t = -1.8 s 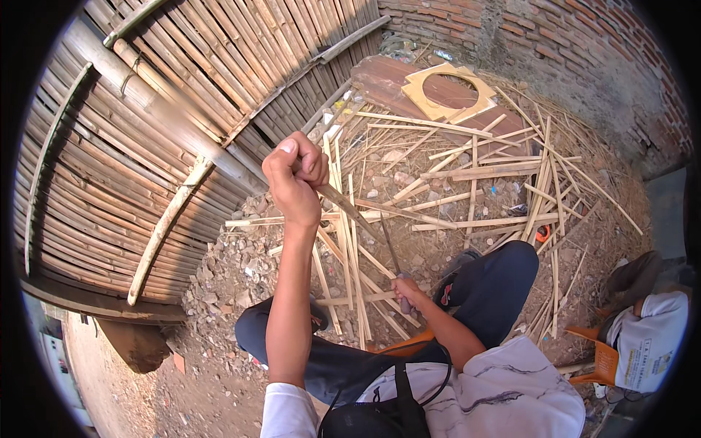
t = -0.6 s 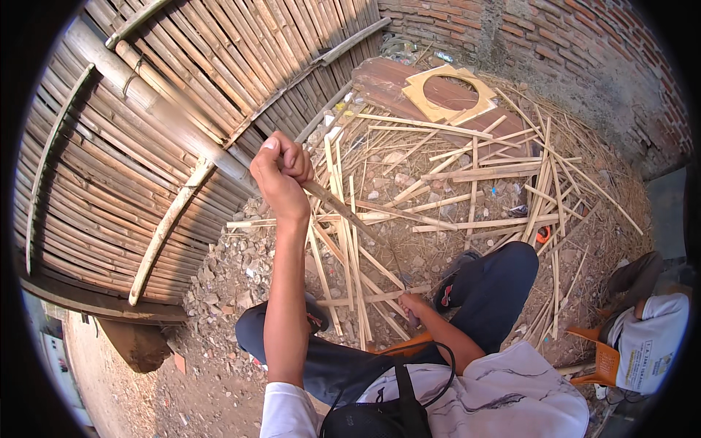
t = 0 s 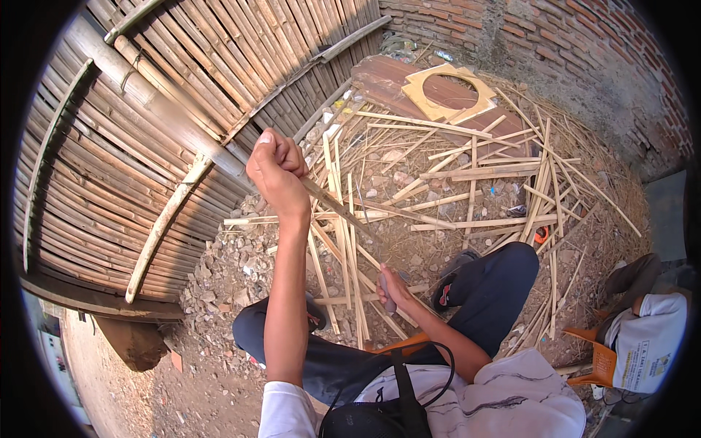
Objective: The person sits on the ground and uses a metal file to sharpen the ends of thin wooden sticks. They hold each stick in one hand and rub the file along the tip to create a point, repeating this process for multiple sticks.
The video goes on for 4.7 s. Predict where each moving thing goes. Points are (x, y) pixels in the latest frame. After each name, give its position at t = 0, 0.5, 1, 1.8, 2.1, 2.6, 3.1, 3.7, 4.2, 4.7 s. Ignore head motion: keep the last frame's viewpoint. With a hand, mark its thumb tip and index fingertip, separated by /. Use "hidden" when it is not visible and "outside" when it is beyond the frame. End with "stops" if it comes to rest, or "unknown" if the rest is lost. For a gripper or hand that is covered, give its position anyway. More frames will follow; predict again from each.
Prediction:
long steel machete: (376, 256) (366, 226) (381, 241) (388, 255) (383, 245) (372, 217) (364, 205) (367, 217) (368, 216) (372, 226)
thin flat bamboo strip: (328, 199) (336, 200) (347, 200) (340, 197) (326, 182) (332, 182) (332, 187) (326, 193) (323, 194) (318, 198)
left hand: (265, 133)/(277, 162) (279, 129)/(295, 158) (300, 125)/(312, 158) (280, 124)/(296, 155) (263, 119)/(289, 135) (283, 113)/(301, 117) (282, 119)/(292, 135) (270, 125)/(281, 143) (262, 127)/(272, 145) (253, 135)/(265, 154)
right hand: (385, 263)/(381, 284) (362, 277)/(370, 280) (374, 281)/(382, 284) (380, 291)/(385, 293) (375, 282)/(381, 285) (363, 269)/(373, 272) (365, 267)/(372, 266) (366, 263)/(373, 262) (366, 264)/(373, 264) (369, 269)/(376, 268)

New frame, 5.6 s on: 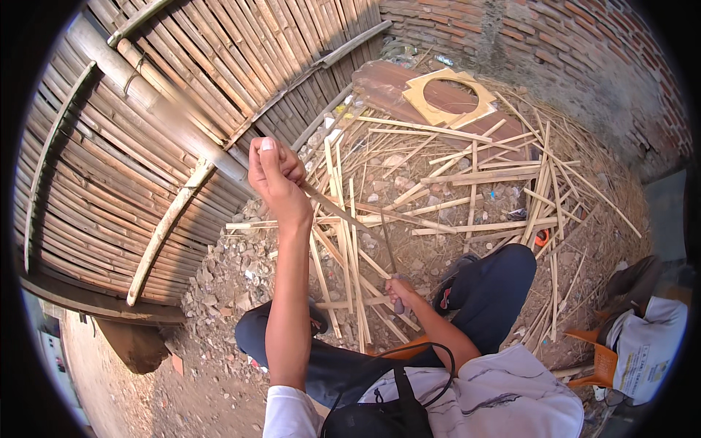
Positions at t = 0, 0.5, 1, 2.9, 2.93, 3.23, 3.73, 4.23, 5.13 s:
long steel machete: (390, 254) (354, 207) (344, 208) (332, 217) (328, 214) (374, 264) (370, 261) (370, 261) (323, 231)
thin flat bamboo strip: (326, 204) (329, 203) (326, 210) (316, 216) (316, 217) (314, 223) (293, 243) (288, 279) (354, 235)
left hand: (263, 139)/(275, 159) (278, 142)/(287, 165) (267, 160)/(276, 186) (242, 169)/(253, 194) (244, 170)/(255, 195) (243, 185)/(256, 209) (251, 244)/(235, 216) (338, 269)/(325, 272) (328, 293)/(332, 316)
right hand: (386, 286)/(390, 287) (362, 269)/(369, 270) (356, 271)/(364, 272) (346, 273)/(351, 277) (344, 273)/(350, 276) (381, 285)/(384, 287) (383, 281)/(386, 285) (383, 284)/(386, 285) (391, 233)/(387, 222)

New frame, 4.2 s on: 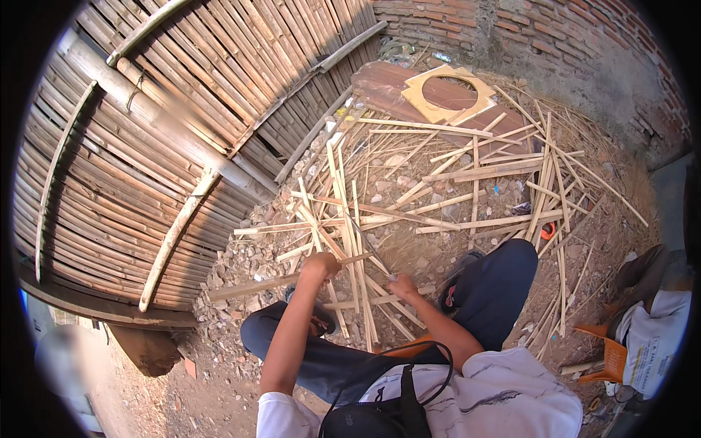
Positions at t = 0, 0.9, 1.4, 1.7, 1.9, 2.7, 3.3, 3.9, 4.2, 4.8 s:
long steel machete: (377, 261) (324, 232) (356, 181) (321, 232) (319, 238) (355, 186) (372, 162) (314, 259) (316, 257) (325, 213)
thin flat bamboo strip: (294, 279) (353, 235) (363, 246) (367, 232) (365, 232) (363, 248) (365, 256) (367, 227) (369, 224) (361, 215)
left hand: (342, 269)/(330, 272) (329, 291)/(334, 314) (336, 299)/(342, 321) (348, 289)/(355, 309) (349, 287)/(352, 303) (348, 307)/(352, 310) (348, 320)/(350, 326) (365, 287)/(363, 299) (367, 278)/(361, 289) (367, 272)/(358, 285)
right hand: (389, 283)/(393, 284) (391, 231)/(387, 221) (405, 214)/(406, 206) (388, 249)/(383, 237) (391, 246)/(387, 238) (404, 219)/(405, 216) (416, 204)/(419, 202) (378, 271)/(379, 265) (380, 272)/(380, 265) (380, 248)/(382, 243)

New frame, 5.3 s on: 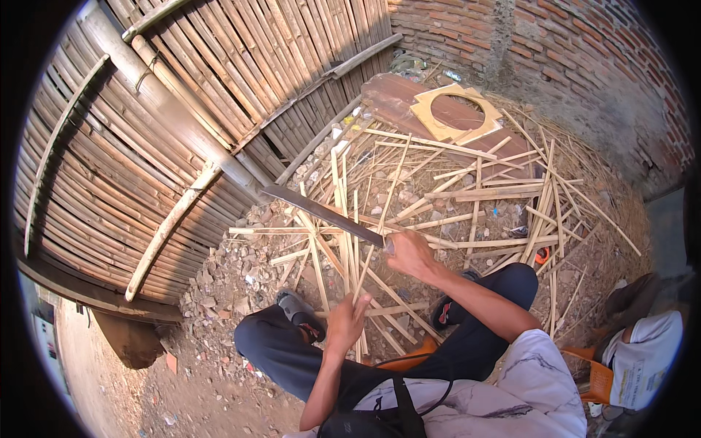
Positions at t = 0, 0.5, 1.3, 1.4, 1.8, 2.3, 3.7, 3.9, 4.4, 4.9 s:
long steel machete: (336, 219) (371, 186) (329, 246) (328, 247) (335, 237) (332, 224) (364, 212) (402, 177) (398, 168) (396, 163)
thin flat bamboo strip: (376, 239) (363, 252) (382, 225) (379, 227) (381, 229) (374, 225) (373, 266) (375, 291) (380, 265) (391, 250)
left hand: (369, 295)/(357, 305) (345, 310)/(341, 324) (366, 284)/(360, 296) (363, 288)/(358, 300) (364, 293)/(361, 301) (370, 290)/(357, 293) (349, 333)/(344, 343) (348, 350)/(340, 361) (347, 339)/(348, 358) (370, 286)/(381, 288)
right hand: (394, 256)/(393, 249) (413, 228)/(414, 224) (390, 272)/(392, 265) (392, 267)/(395, 261) (395, 266)/(395, 257) (390, 261)/(393, 256) (420, 242)/(421, 238) (440, 218)/(444, 215) (403, 229)/(403, 229) (400, 228)/(402, 229)

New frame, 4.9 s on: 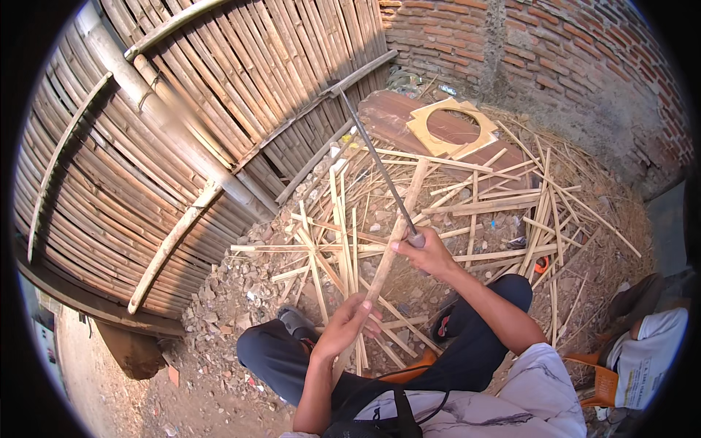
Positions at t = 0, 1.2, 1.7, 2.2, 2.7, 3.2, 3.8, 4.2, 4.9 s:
long steel machete: (389, 182) (326, 258) (325, 267) (321, 269) (323, 273) (338, 234) (345, 224) (358, 211) (334, 262)
thin flat bamboo strip: (386, 266) (367, 254) (369, 255) (366, 250) (370, 258) (365, 270) (364, 270) (367, 280) (372, 269)
left hand: (366, 301)/(377, 303) (369, 290)/(359, 302) (371, 294)/(356, 306) (376, 287)/(358, 299) (378, 296)/(357, 307) (372, 309)/(351, 319) (367, 304)/(359, 320) (370, 314)/(358, 331) (369, 307)/(357, 320)
right hand: (394, 245)/(396, 245) (376, 281)/(394, 274) (374, 285)/(393, 277) (369, 290)/(384, 278) (375, 282)/(390, 272) (380, 260)/(397, 255) (383, 256)/(396, 253) (394, 242)/(409, 244) (383, 275)/(402, 267)

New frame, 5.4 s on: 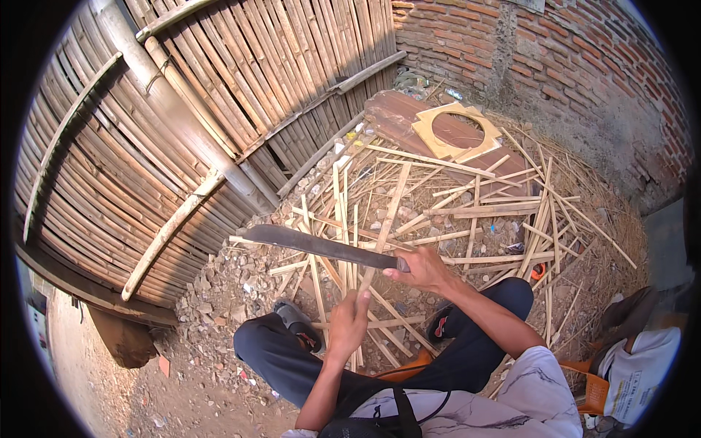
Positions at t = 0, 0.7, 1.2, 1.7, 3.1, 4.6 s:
long steel machete: (335, 251) (378, 190) (392, 174) (444, 186) (370, 206) (443, 186)
thin flat bamboo strip: (377, 254) (376, 274) (374, 275) (363, 283) (365, 283) (320, 276)
left hand: (365, 294)/(359, 307) (362, 310)/(358, 324) (360, 316)/(361, 327) (341, 326)/(348, 349) (354, 312)/(353, 329) (294, 333)/(296, 354)
right hand: (387, 269)/(402, 261) (405, 231)/(411, 232) (414, 220)/(423, 224) (446, 193)/(446, 217) (399, 241)/(411, 244) (443, 199)/(442, 221)

